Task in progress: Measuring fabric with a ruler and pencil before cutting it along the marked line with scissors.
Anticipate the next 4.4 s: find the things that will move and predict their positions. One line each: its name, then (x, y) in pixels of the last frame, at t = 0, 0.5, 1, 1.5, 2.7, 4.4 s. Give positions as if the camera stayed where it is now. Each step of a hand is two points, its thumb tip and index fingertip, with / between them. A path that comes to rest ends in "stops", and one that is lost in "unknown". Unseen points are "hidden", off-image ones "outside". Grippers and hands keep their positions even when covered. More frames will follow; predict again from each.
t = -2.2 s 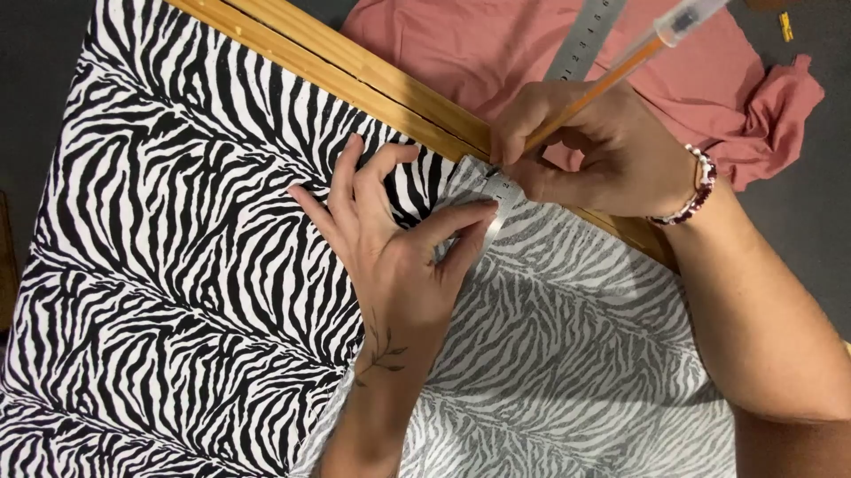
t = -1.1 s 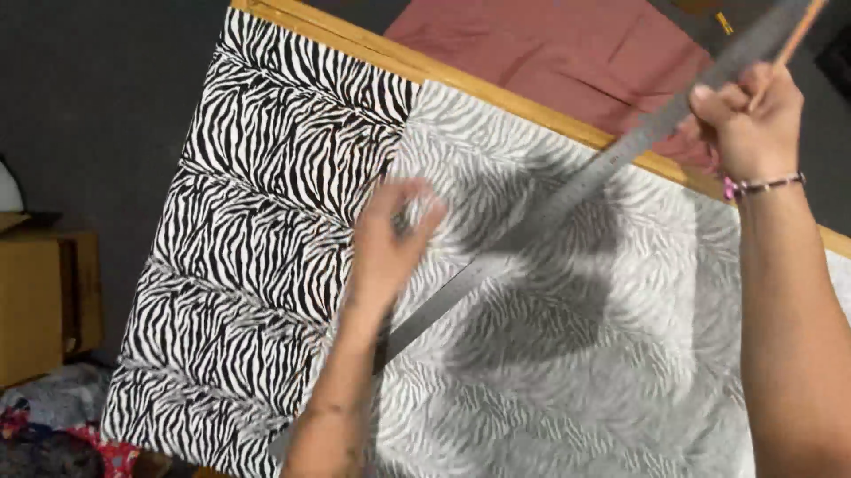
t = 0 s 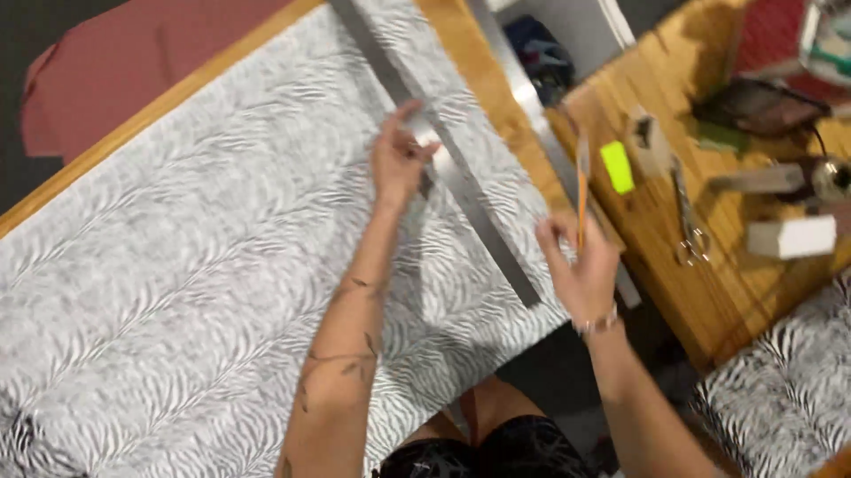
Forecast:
long steel ruler: (415, 119) (463, 119) (504, 142) (520, 165) (499, 144) (416, 34)
orange pen: (582, 193) (626, 296) (636, 296) (644, 303) (656, 304) hidden
left hand: (438, 145)/(413, 104) (479, 146)/(449, 103) (506, 155)/(489, 112) (508, 154)/(496, 115) (504, 156)/(486, 120) (435, 52)/(407, 2)
right hand: (536, 225)/(571, 252) (564, 296)/(593, 315) (580, 296)/(610, 318) (587, 302)/(612, 327) (589, 301)/(619, 329) unknown

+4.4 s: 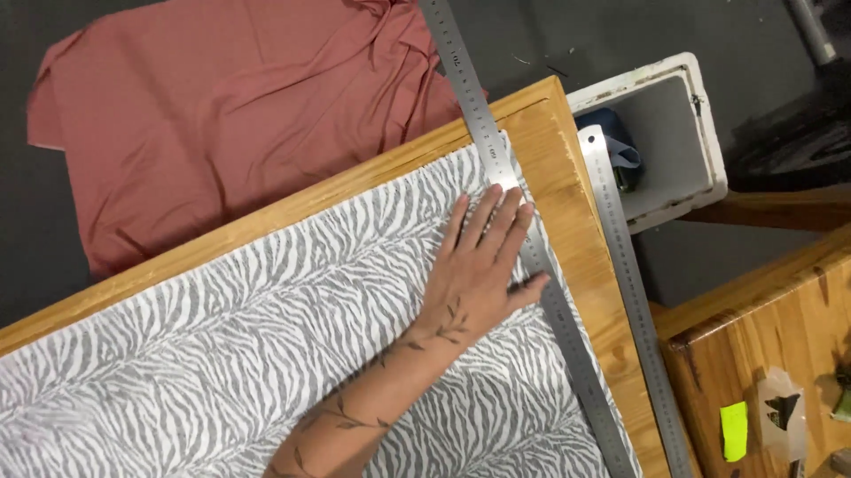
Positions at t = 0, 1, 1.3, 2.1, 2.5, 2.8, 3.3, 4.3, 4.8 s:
long steel ruler: (529, 246) (480, 124) (481, 131) (477, 138) (478, 139) (477, 140) (479, 136) (540, 280) (552, 319)
orange pen: hidden (548, 204) (545, 200) (535, 195) (535, 196) (536, 196) (535, 193) (558, 423) outside
left hand: (549, 273)/(530, 207) (519, 268)/(533, 215) (521, 274)/(536, 220) (513, 261)/(528, 221) (516, 264)/(530, 220) (514, 267)/(529, 221) (515, 259)/(528, 219) (548, 281)/(539, 228) (550, 312)/(547, 263)

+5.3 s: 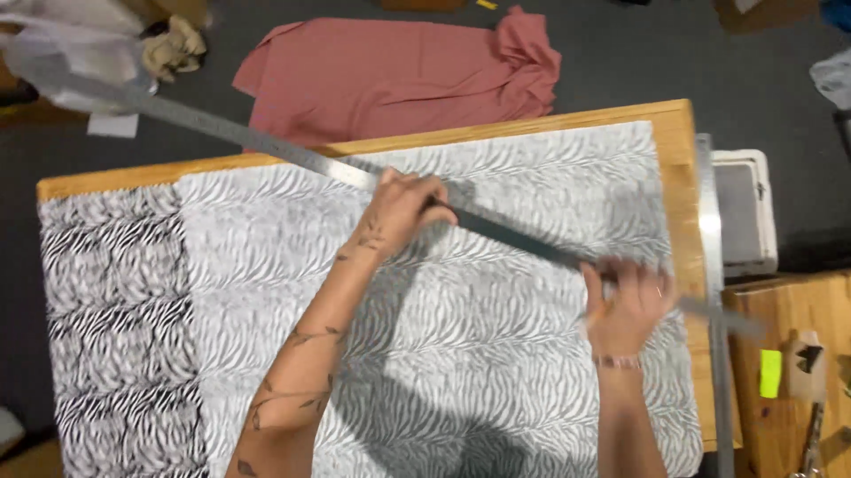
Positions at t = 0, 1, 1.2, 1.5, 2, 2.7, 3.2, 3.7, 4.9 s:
long steel ruler: (445, 212) (368, 200) (356, 199) (353, 203) (366, 188) (400, 153) (425, 146) (404, 150) (337, 174)
orange pen: (586, 313) (533, 243) (525, 245) (529, 254) (538, 245) (557, 174) (616, 167) (608, 176) (613, 183)
zebra-print fabric sheet: (386, 332) (388, 310) (382, 284) (382, 284) (383, 298) stops
left hand: (461, 223)/(444, 203) (391, 265)/(361, 223) (391, 264)/(362, 222) (386, 261)/(361, 220) (352, 213)/(320, 182) (335, 181)/(298, 159) (318, 176)/(276, 161) (309, 178)/(259, 166) (266, 176)/(203, 174)
right hand: (577, 266)/(599, 269) (529, 215)/(529, 193) (527, 217)/(528, 193) (530, 222)/(529, 199) (532, 213)/(535, 199) (551, 142)/(549, 129) (615, 149)/(632, 128) (618, 151)/(629, 134) (621, 156)/(622, 144)

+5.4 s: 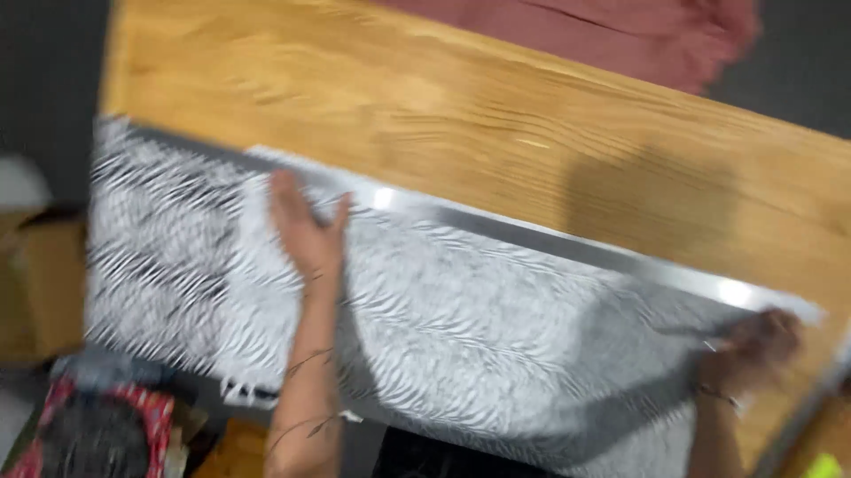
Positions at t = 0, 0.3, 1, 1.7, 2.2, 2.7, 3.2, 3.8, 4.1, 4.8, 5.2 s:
long steel ruler: (445, 216) (478, 219) (496, 222) (404, 198) (306, 172) (262, 164) (417, 206) (439, 211) (449, 215) (461, 221) (468, 222)
orange pen: (718, 345) (734, 341) (730, 337) (479, 203) (273, 133) (247, 135) (427, 178) (620, 231) (602, 237) (600, 190) (547, 207)
left hand: (348, 197)/(284, 174) (348, 191)/(287, 172) (370, 196)/(282, 172) (402, 200)/(278, 166) (397, 194)/(283, 169) (390, 195)/(284, 167) (408, 199)/(280, 170) (406, 206)/(286, 172) (414, 204)/(366, 167) (597, 310)/(609, 260) (602, 313)/(602, 277)
right hand: (750, 329)/(753, 320) (757, 323)/(779, 307) (752, 325)/(781, 302) (443, 166)/(450, 159) (260, 146)/(261, 144) (240, 143)/(239, 146) (407, 187)/(411, 184) (615, 269)/(620, 272) (605, 268)/(618, 276) (599, 226)/(605, 224) (520, 214)/(527, 208)

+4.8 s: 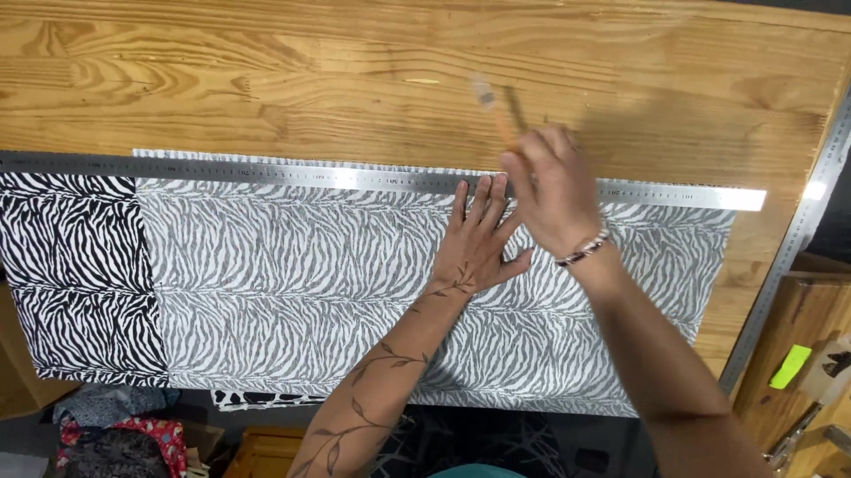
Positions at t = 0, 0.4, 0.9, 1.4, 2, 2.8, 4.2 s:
long steel ruler: (372, 181) (375, 180) (398, 180) (419, 178) (458, 184) (456, 183) (468, 183)
orange pen: (497, 114) (449, 145) (498, 155) (671, 167) (702, 176) (684, 163) (766, 171)
left hand: (532, 245)/(531, 190) (529, 245)/(525, 209) (529, 240)/(530, 196) (531, 241)/(544, 190) (596, 248)/(606, 199) (656, 284)/(650, 214) (678, 270)/(706, 197)
right hand: (503, 154)/(513, 151) (424, 159)/(428, 151) (477, 170)/(474, 165) (641, 178)/(642, 170) (686, 207)/(691, 214) (641, 169)/(653, 162) (730, 169)/(744, 171)

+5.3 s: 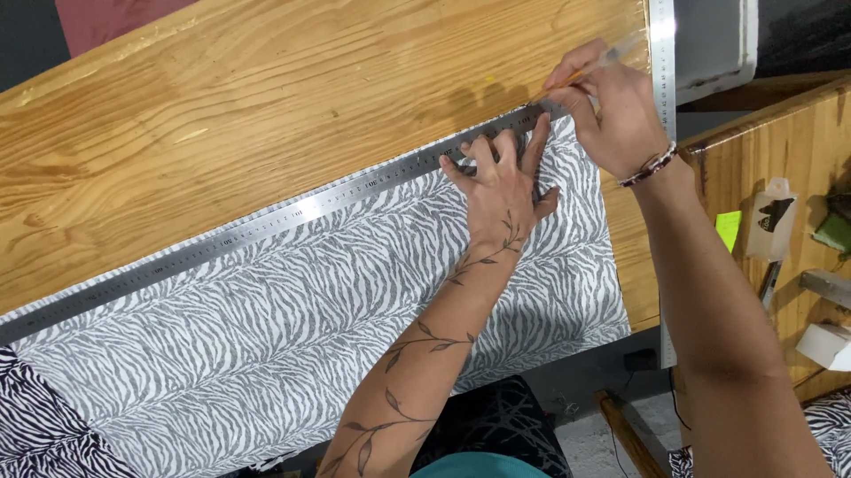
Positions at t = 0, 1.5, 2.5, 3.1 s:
long steel ruler: (315, 204) (321, 204) (320, 205) (311, 233)
orange pen: (585, 70) (613, 58) (644, 48) (632, 15)
left hand: (560, 196)/(543, 116) (560, 194)/(544, 115) (560, 194)/(543, 114) (517, 253)/(510, 198)
right hand: (554, 81)/(555, 84) (576, 69)/(586, 67) (618, 58)/(628, 50) (628, 55)/(634, 29)

